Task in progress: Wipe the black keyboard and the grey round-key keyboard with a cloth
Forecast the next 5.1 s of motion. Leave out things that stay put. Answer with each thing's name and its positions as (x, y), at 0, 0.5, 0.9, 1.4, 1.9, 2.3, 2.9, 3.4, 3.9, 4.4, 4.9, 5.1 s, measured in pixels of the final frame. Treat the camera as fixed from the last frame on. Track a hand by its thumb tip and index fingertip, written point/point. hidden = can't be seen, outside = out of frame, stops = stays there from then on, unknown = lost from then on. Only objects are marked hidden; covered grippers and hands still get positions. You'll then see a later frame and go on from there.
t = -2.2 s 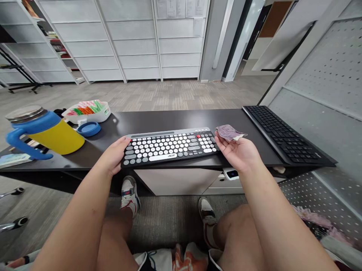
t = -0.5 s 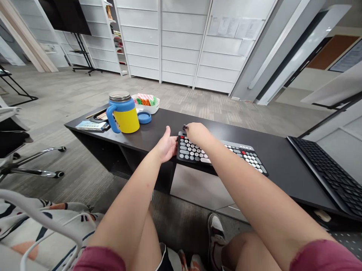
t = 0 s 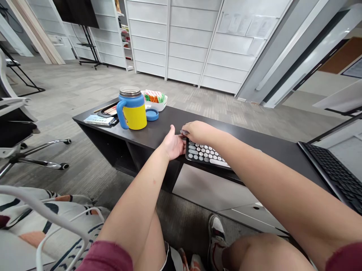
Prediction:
purple patterned cloth: (184, 133) (183, 142) (183, 174) (217, 184) (281, 146) (273, 153) (268, 159) (307, 166) (268, 156) stops
grey round-key keyboard: (222, 156) (224, 158) (226, 153) (229, 155) (230, 154) (228, 153) stops
left hand: (173, 125)/(191, 134) (173, 125)/(190, 134) (174, 124)/(192, 133) (183, 126)/(195, 137) (197, 137)/(198, 140) (199, 137)/(200, 139) (196, 131)/(199, 137) (198, 134)/(200, 139) stops
right hand: (186, 133)/(186, 137) (188, 144)/(184, 146) (185, 171)/(187, 172) (218, 179)/(214, 182) (282, 146)/(274, 150) (277, 151)/(270, 158) (269, 158)/(264, 165) (326, 161)/(308, 164) (270, 159)/(267, 159) (266, 160)/(263, 163) (263, 160)/(260, 162) (262, 160)/(260, 162)

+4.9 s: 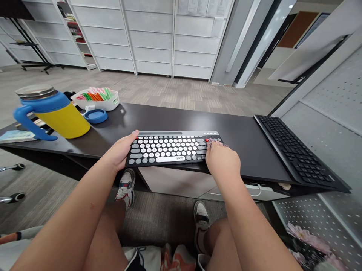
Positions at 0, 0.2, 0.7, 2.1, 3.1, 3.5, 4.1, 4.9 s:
purple patterned cloth: (214, 142) (214, 141) (215, 142) (214, 142) (214, 142) (214, 142) (210, 142) (202, 145)
right hand: (211, 147)/(212, 148) (210, 147)/(212, 148) (210, 147)/(212, 148) (210, 147)/(212, 148) (211, 147)/(212, 147) (210, 147)/(212, 149) (208, 147)/(209, 145) (203, 151)/(203, 145)

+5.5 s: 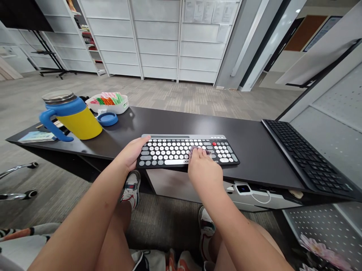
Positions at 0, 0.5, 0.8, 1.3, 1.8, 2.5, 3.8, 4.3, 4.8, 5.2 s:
purple patterned cloth: (195, 152) (195, 152) (194, 152) (190, 155) (175, 162) (173, 163) (162, 173) (156, 181) stops
right hand: (195, 159)/(194, 151) (195, 160)/(195, 150) (194, 161)/(192, 151) (187, 161)/(188, 152) (173, 171)/(170, 160) (178, 171)/(170, 158) (167, 179)/(161, 167) (161, 186)/(154, 176) stops

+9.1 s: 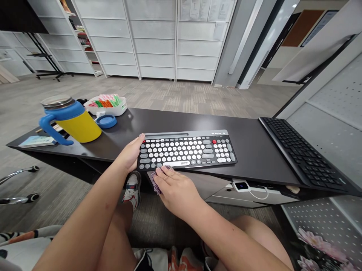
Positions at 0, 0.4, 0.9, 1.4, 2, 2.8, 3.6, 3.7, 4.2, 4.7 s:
purple patterned cloth: (155, 181) (155, 180) (155, 180) (155, 180) (155, 180) (155, 180) (188, 163) (216, 146) (226, 141) (223, 142)
right hand: (160, 188)/(153, 176) (160, 188)/(153, 176) (159, 188)/(153, 176) (160, 188)/(152, 177) (159, 188)/(153, 177) (159, 189)/(153, 176) (190, 155)/(183, 153) (224, 138)/(217, 140) (227, 143)/(225, 137) (224, 145)/(223, 139)

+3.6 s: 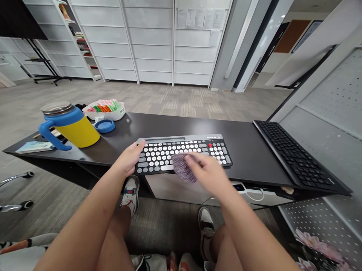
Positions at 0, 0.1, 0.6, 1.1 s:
purple patterned cloth: (184, 166) (211, 150) (222, 144) (219, 146)
right hand: (187, 159)/(180, 157) (219, 142)/(213, 144) (223, 147)/(221, 141) (220, 148)/(219, 143)

